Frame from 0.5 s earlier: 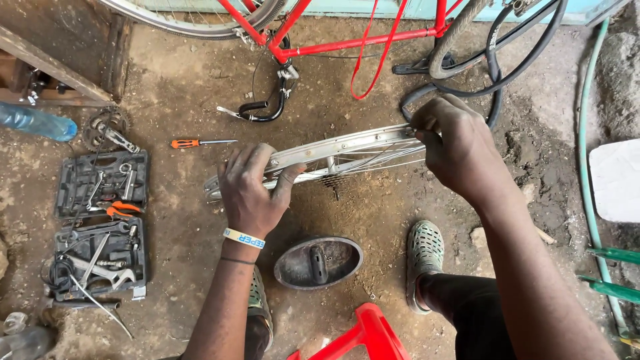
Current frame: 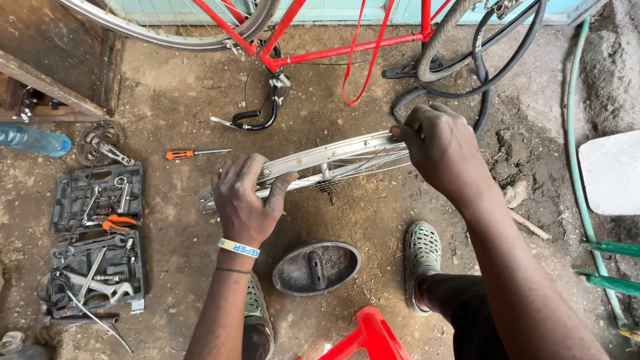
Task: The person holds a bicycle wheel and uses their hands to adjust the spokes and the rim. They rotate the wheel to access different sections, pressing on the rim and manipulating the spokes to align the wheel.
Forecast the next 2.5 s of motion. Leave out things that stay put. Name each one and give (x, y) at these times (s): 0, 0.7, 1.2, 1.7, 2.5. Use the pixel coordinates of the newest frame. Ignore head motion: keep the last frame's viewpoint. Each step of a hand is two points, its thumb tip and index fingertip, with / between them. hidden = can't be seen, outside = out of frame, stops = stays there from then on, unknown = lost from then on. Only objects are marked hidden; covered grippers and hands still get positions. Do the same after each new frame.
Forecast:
right hand: (401, 133)/(405, 133) (406, 136)/(410, 136) (403, 141)/(408, 140) (415, 140)/(415, 140) (407, 142)/(407, 136)

